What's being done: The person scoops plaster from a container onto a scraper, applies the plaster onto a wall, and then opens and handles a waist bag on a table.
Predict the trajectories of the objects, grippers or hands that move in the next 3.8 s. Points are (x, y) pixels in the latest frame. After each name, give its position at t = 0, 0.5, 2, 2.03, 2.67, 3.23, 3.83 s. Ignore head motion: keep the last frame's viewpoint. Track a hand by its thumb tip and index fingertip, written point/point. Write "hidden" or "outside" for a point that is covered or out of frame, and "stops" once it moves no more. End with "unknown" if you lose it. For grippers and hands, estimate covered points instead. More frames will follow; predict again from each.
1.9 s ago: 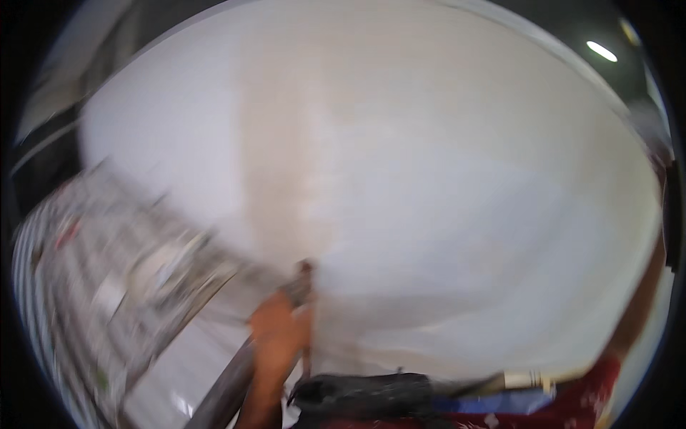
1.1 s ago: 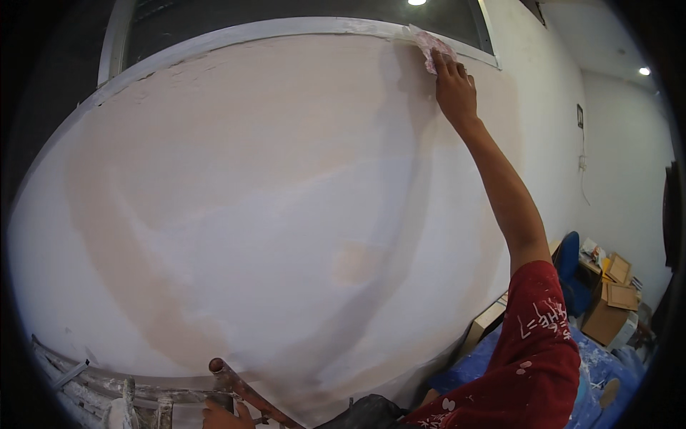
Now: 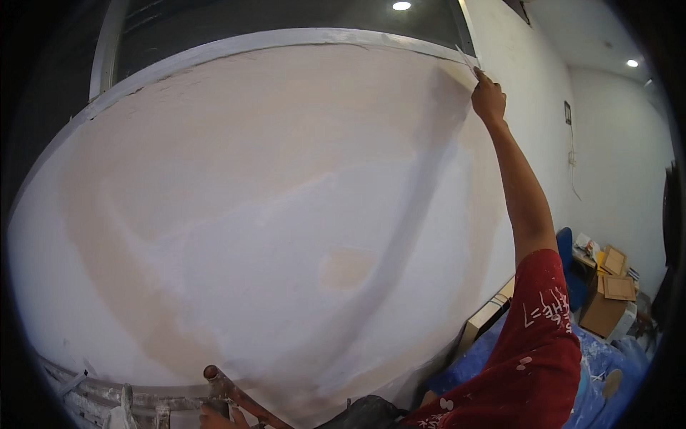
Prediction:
plaster-covered pink and white scraper: (467, 62) (362, 168) (389, 218) (392, 231) (335, 258) (280, 388) outside
left hand: (236, 409)/(216, 413) (233, 411)/(216, 418) (230, 414)/(204, 413) (231, 414)/(205, 413) (337, 383)/(301, 391) unknown
right hand: (479, 85)/(476, 67) (397, 179)/(382, 158) (420, 218)/(413, 210) (419, 225)/(411, 219) (371, 237)/(340, 234) outside outside

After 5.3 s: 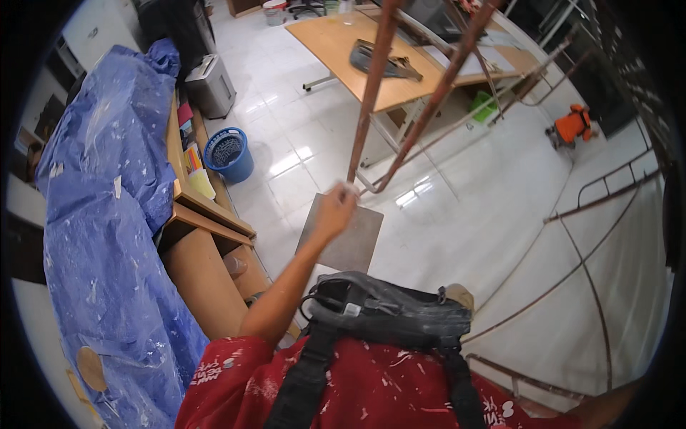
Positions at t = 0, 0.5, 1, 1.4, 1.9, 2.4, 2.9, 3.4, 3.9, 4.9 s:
left hand: (354, 188)/(351, 194) (259, 213)/(252, 178) (272, 3)/outside outside outside (354, 29)/(358, 29) (365, 44)/(368, 45) (360, 42)/(366, 41) (360, 41)/(368, 39) (373, 42)/(373, 43)
right hand: (645, 292)/(653, 289) (452, 234)/(462, 224) (352, 84)/(355, 92) (310, 54)/(312, 61) (334, 103)/(333, 111) (371, 61)/(370, 65) (360, 46)/(361, 53) (361, 40)/(360, 46) (362, 42)/(361, 46) (359, 57)/(362, 64)

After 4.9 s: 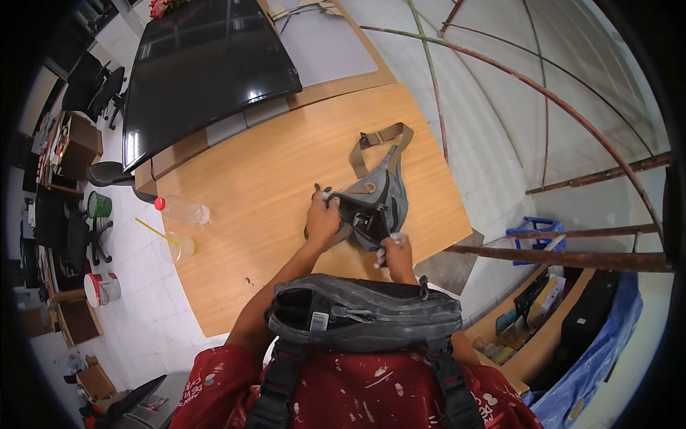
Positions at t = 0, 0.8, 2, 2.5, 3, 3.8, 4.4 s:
grey waist bag with tan straps: (374, 207) (385, 214) (389, 218) (390, 216) stops
left hand: (342, 201)/(337, 199) (354, 209)/(347, 204) (364, 214)/(357, 213) (363, 215)/(356, 214) (361, 213)/(354, 212) (364, 218)/(357, 216) (363, 222)/(357, 218)
right hand: (386, 240)/(392, 236) (410, 246)/(404, 230) (391, 265)/(387, 233) (390, 265)/(386, 233) (420, 209)/(422, 202) (389, 237)/(393, 235) (387, 225)/(387, 220)

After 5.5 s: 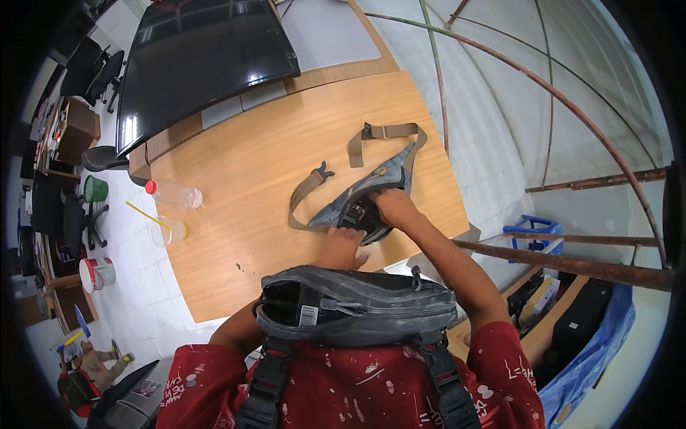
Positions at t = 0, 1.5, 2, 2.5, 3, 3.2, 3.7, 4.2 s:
left hand: (367, 253)/(364, 234) (351, 254)/(352, 230) (353, 255)/(353, 232) (359, 250)/(351, 228) (362, 249)/(352, 228) (362, 243)/(352, 228) (343, 212)/(341, 206) (331, 200)/(354, 195)
right hand: (381, 203)/(375, 197) (357, 207)/(370, 190) (375, 201)/(376, 193) (359, 203)/(369, 188) (365, 199)/(369, 189) (370, 198)/(370, 189) (381, 196)/(382, 197) (380, 183)/(377, 169)

